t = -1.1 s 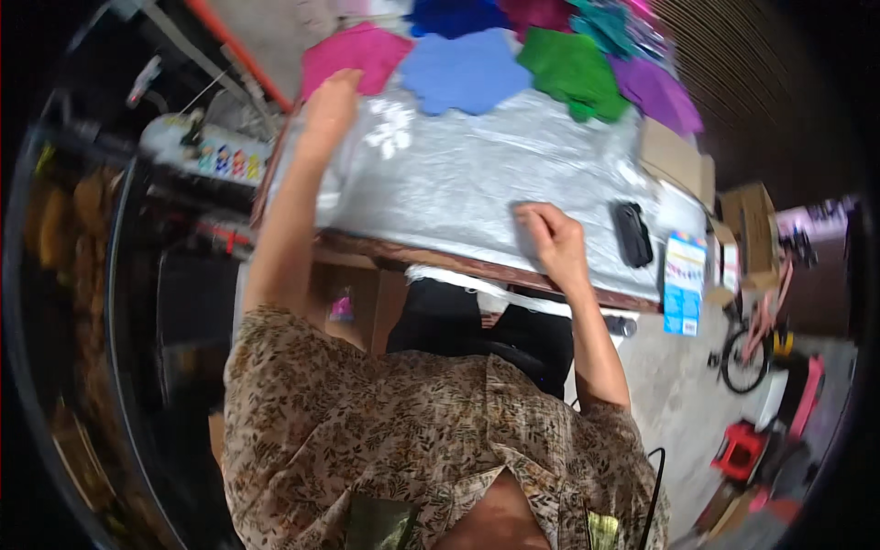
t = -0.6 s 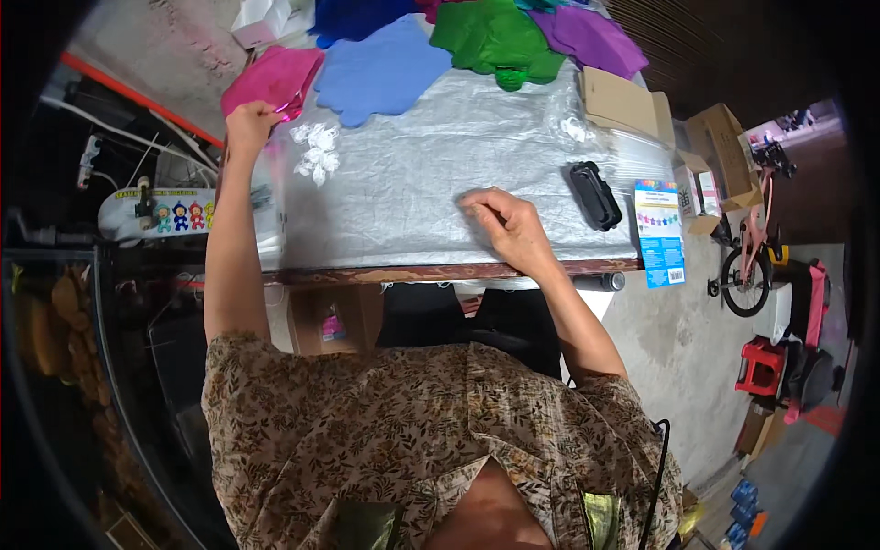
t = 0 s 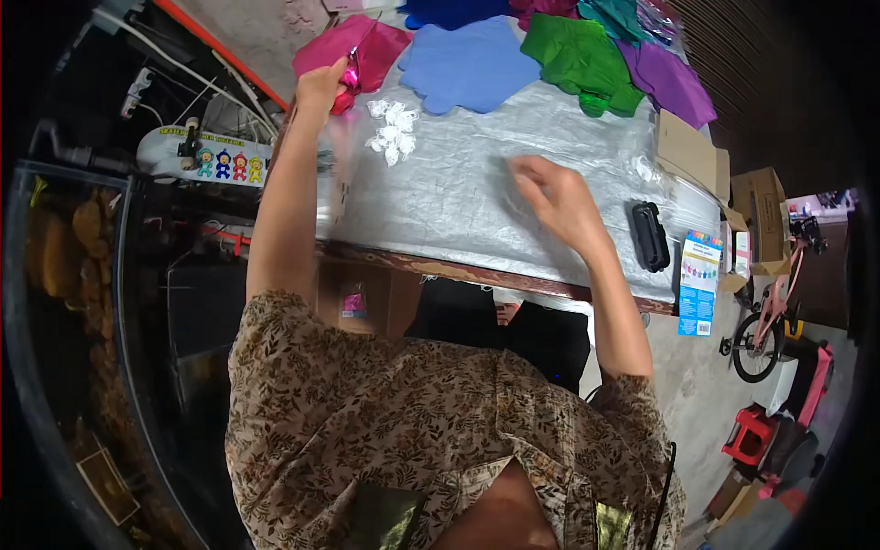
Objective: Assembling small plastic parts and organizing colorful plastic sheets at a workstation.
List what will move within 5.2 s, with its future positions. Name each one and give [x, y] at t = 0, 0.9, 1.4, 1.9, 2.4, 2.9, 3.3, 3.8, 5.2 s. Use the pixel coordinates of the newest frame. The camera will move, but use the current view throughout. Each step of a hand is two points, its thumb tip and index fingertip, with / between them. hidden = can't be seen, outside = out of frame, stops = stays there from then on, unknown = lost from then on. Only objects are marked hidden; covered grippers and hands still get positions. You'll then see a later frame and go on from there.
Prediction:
pink foil balloon sheet: [355, 52] [324, 34] [233, 72] [586, 117] [549, 168] [534, 176] [520, 178] [521, 186] [521, 186]
light blue foil balloon sheet: [467, 65] [467, 65] [467, 65] [467, 65] [467, 65] [467, 65] [467, 65] [473, 56] outside
left hand: [349, 66]/[346, 76] [288, 34]/[289, 36] [226, 44]/[223, 40] [546, 192]/[562, 185] [503, 178]/[510, 169] [485, 231]/[497, 226] [486, 110]/[480, 105] [467, 91]/[457, 90] outside
right hand: [521, 182]/[516, 168] [374, 94]/[380, 75] [396, 76]/[398, 50] [691, 235]/[698, 205] [542, 237]/[566, 183] [532, 211]/[538, 173] [512, 213]/[518, 173] [522, 194]/[528, 152] [468, 96]/[474, 68]

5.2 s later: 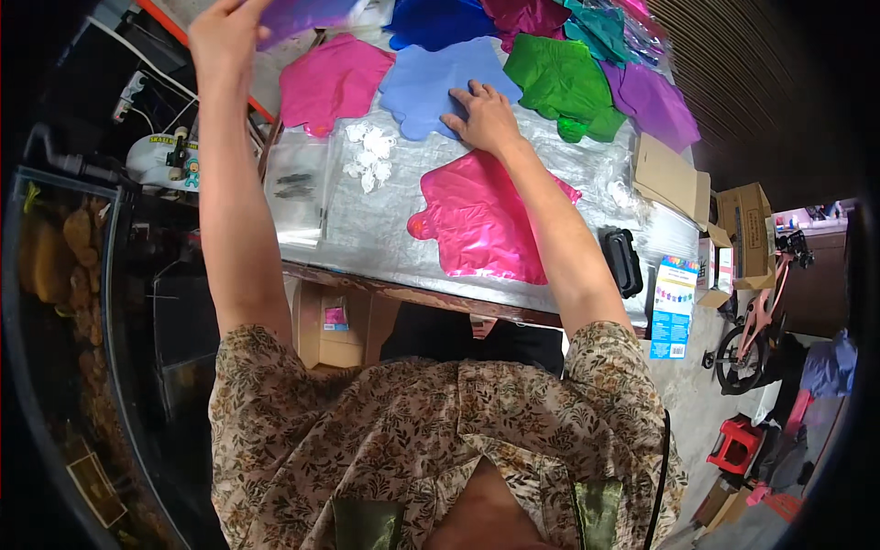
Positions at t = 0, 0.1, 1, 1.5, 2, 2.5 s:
pink foil balloon sheet: [488, 216] [488, 216] [447, 184] [435, 229] stops
light blue foil balloon sheet: [303, 14] [309, 13] [517, 209] [498, 209] [510, 212] [510, 212]
left hand: outside outside [424, 229]/[428, 203] [513, 133]/[513, 128] [560, 107]/[556, 101] [565, 96]/[557, 95]
right hand: [446, 117]/[453, 89] [467, 105]/[474, 84] [527, 247]/[522, 213] [538, 236]/[535, 199] [649, 186]/[649, 163] [586, 110]/[579, 99]

